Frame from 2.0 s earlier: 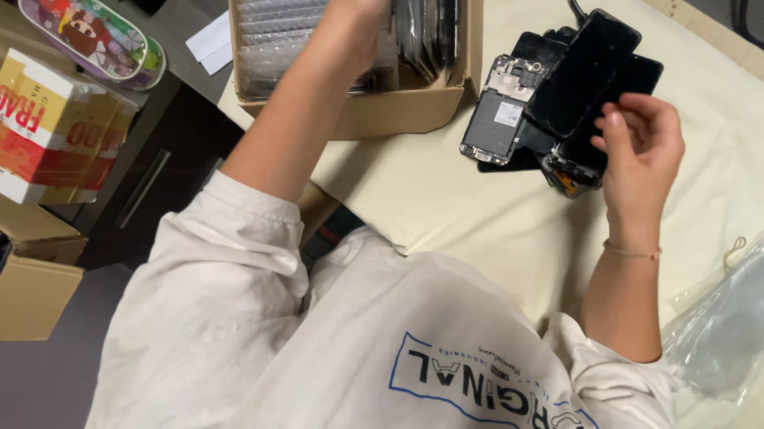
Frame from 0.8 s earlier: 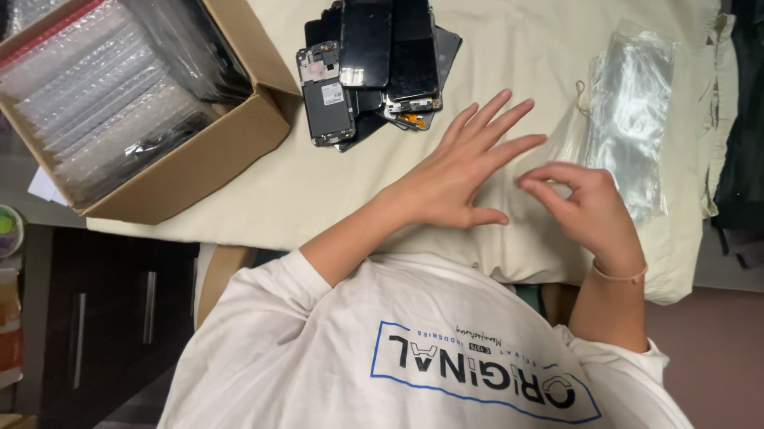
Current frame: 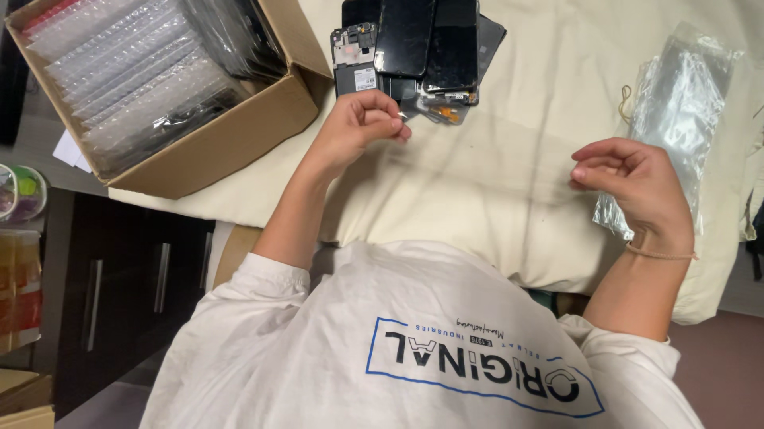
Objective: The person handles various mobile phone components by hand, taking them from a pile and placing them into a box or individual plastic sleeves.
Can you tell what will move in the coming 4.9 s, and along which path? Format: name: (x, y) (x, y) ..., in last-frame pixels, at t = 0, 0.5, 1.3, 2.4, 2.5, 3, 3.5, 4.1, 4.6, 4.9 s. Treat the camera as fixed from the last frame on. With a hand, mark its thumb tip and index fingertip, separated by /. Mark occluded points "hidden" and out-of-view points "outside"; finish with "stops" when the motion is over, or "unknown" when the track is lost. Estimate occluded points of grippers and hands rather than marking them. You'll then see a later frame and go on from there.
black phone screen with orange flex cable: (406, 26) (406, 26) (406, 26) (412, 7) (417, 3) (555, 70) (568, 102) (576, 122) (598, 124) (596, 128)
clear plastic sleeve: (489, 155) (490, 134) (429, 179) (385, 161) (393, 163) (414, 168) (420, 188) (422, 198) (431, 201) (434, 200)
left hand: (401, 124)/(398, 121) (394, 109)/(391, 99) (354, 159)/(349, 104) (419, 105)/(431, 107) (419, 103)/(428, 104) (452, 127)/(456, 117) (466, 153)/(469, 139) (478, 149)/(471, 170) (477, 157)/(490, 156) (482, 155)/(497, 149)
right hand: (575, 174)/(577, 158) (594, 133)/(608, 128) (508, 158)/(515, 145) outside outside (613, 49)/(624, 39) (632, 86)/(646, 72) (642, 108)/(655, 96) (667, 113)/(680, 105) (664, 117)/(675, 106)

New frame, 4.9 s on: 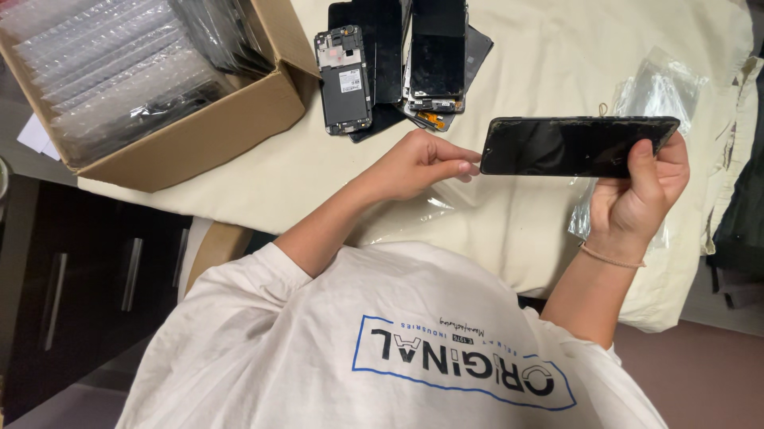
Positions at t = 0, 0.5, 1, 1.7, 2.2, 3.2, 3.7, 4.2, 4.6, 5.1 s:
black phone screen with orange flex cable: (578, 147) (589, 142) (595, 154) (524, 165) (538, 173) (547, 162) (540, 156) (530, 177) (527, 163) (494, 165)
clear plastic sleeve: (420, 210) (427, 208) (425, 208) (430, 196) (470, 171) (475, 115) (468, 113) (486, 173) (465, 148) (456, 155)
left hand: (468, 167)/(484, 162) (469, 174)/(480, 157) (469, 171)/(479, 153) (492, 160)/(491, 163) (483, 166)/(489, 167) (492, 148)/(500, 128) (503, 168)/(507, 141) (488, 175)/(524, 171) (395, 148)/(420, 124) (391, 102)/(470, 128)
right hand: (640, 139)/(650, 129) (653, 139)/(663, 130) (661, 151)/(674, 143) (580, 153)/(595, 143) (577, 186)/(600, 182) (553, 189)/(543, 187) (548, 190)/(536, 186) (521, 182)/(531, 150) (553, 169)/(558, 140) (540, 165)/(537, 136)

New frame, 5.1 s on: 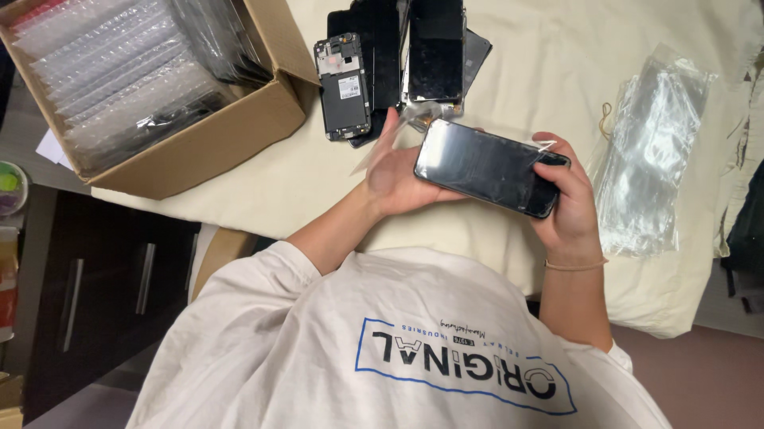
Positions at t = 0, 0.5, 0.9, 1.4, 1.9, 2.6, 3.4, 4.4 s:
black phone screen with orange flex cable: (489, 168) (475, 174) (489, 182) (499, 162) (471, 150) (462, 171) (484, 169) (473, 147)
clear plastic sleeve: (454, 158) (449, 170) (463, 178) (474, 157) (492, 150) (474, 168) (492, 161) (476, 144)
left hand: (388, 107)/(468, 131) (371, 112)/(474, 134) (408, 165)/(412, 131) (386, 135)/(396, 135) (397, 138)/(406, 132) (469, 189)/(477, 149) (485, 167)/(483, 139) (467, 111)/(470, 108)
right hand: (538, 167)/(536, 138) (538, 184)/(529, 167) (544, 183)/(543, 169) (570, 158)/(568, 148) (610, 136)/(601, 139) (492, 139)/(511, 153) (543, 156)/(535, 165) (520, 169)/(521, 166)

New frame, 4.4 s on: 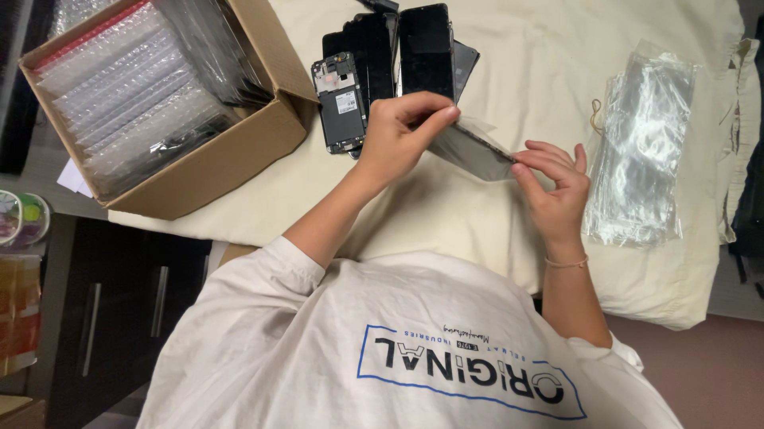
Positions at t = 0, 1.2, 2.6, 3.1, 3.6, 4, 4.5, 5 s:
black phone screen with orange flex cable: (466, 145) (256, 44) hidden hidden hidden hidden hidden hidden
clear plastic sleeve: (468, 143) (264, 44) hidden hidden hidden hidden hidden hidden
left hand: (456, 110)/(458, 108) (136, 99)/(135, 81) (176, 126)/(161, 113) (190, 128)/(176, 115) (181, 128)/(177, 118) (333, 144)/(328, 135) (442, 162)/(439, 149) (471, 169)/(468, 155)
right hand: (514, 164)/(515, 161) outside/(265, 7) unknown

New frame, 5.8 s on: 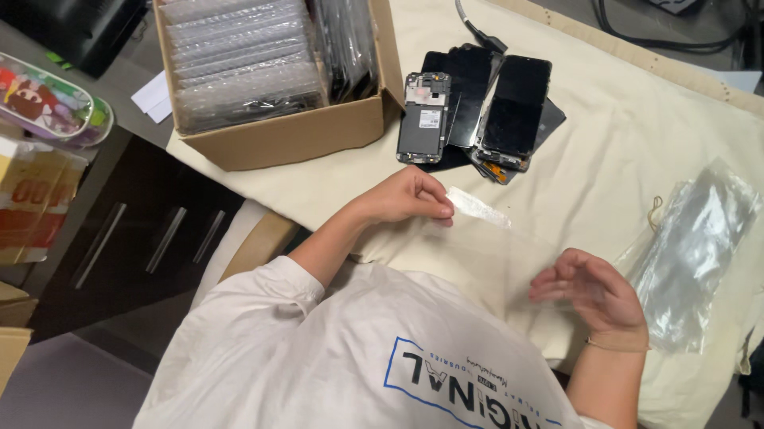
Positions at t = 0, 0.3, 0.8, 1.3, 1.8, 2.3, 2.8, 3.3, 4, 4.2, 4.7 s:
black phone screen with amber flex cable: (517, 107) (517, 107) (517, 107) (517, 107) (517, 107) (528, 103) (533, 103) (538, 101) (617, 148) (647, 228) (605, 241)
clear plastic sleeve: (501, 244) (486, 227) (483, 235) (449, 227) (435, 216) (437, 224) (431, 227) (427, 228) (442, 226) (441, 226) (448, 230)
left hand: (450, 216)/(451, 215) (439, 190)/(435, 189) (498, 206)/(489, 204) (495, 193)/(511, 197) (500, 215)/(501, 222) (501, 208)/(509, 209) (499, 205)/(497, 212) (493, 199)/(495, 205) (508, 200)/(514, 194) (507, 196)/(512, 191) (519, 217)/(530, 210)
right hand: (586, 260)/(566, 279) (571, 253)/(561, 249) (459, 248)/(506, 195) (477, 227)/(458, 212) (527, 140)/(552, 147) (529, 141)/(553, 141) (501, 138)/(557, 131) (531, 134)/(581, 120) (674, 169)/(675, 165) (732, 243)/(715, 244) (679, 247)/(663, 247)

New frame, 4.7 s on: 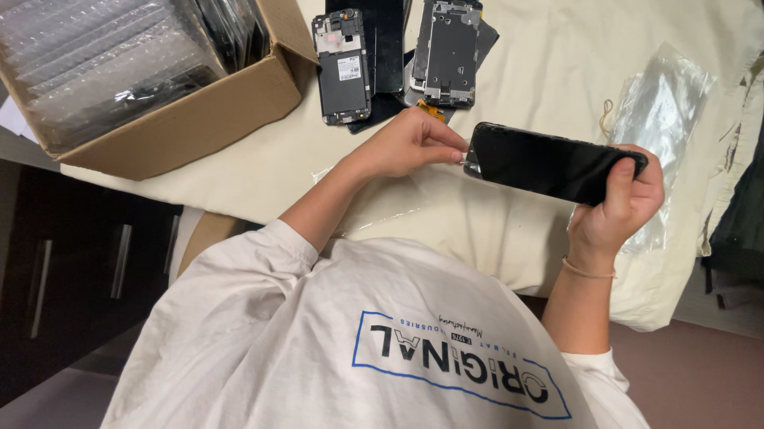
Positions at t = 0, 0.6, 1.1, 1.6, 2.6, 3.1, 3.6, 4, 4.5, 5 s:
black phone screen with amber flex cable: (554, 167) (511, 174) (512, 144) (540, 144) (523, 149) (505, 162) (499, 183) (509, 160) (473, 175) (500, 171)
clear plastic sleeve: (392, 193) (401, 192) (412, 110) (437, 113) (443, 114) (463, 155) (456, 173) (455, 147) (452, 164) (482, 164)
left hand: (461, 161)/(472, 151) (468, 170)/(479, 159) (477, 138)/(488, 136) (488, 197)/(479, 146) (510, 200)/(510, 136) (467, 161)/(463, 158) (457, 98)/(458, 144) (420, 104)/(457, 96) (416, 109)/(488, 139) (388, 105)/(443, 123)
right hand: (628, 157)/(614, 159) (575, 151)/(565, 152) (613, 182)/(583, 129) (579, 165)/(602, 136) (560, 167)/(595, 129) (518, 195)/(539, 131) (546, 168)/(531, 151) (562, 156)/(544, 144) (541, 165)/(510, 148) (558, 181)/(561, 167)

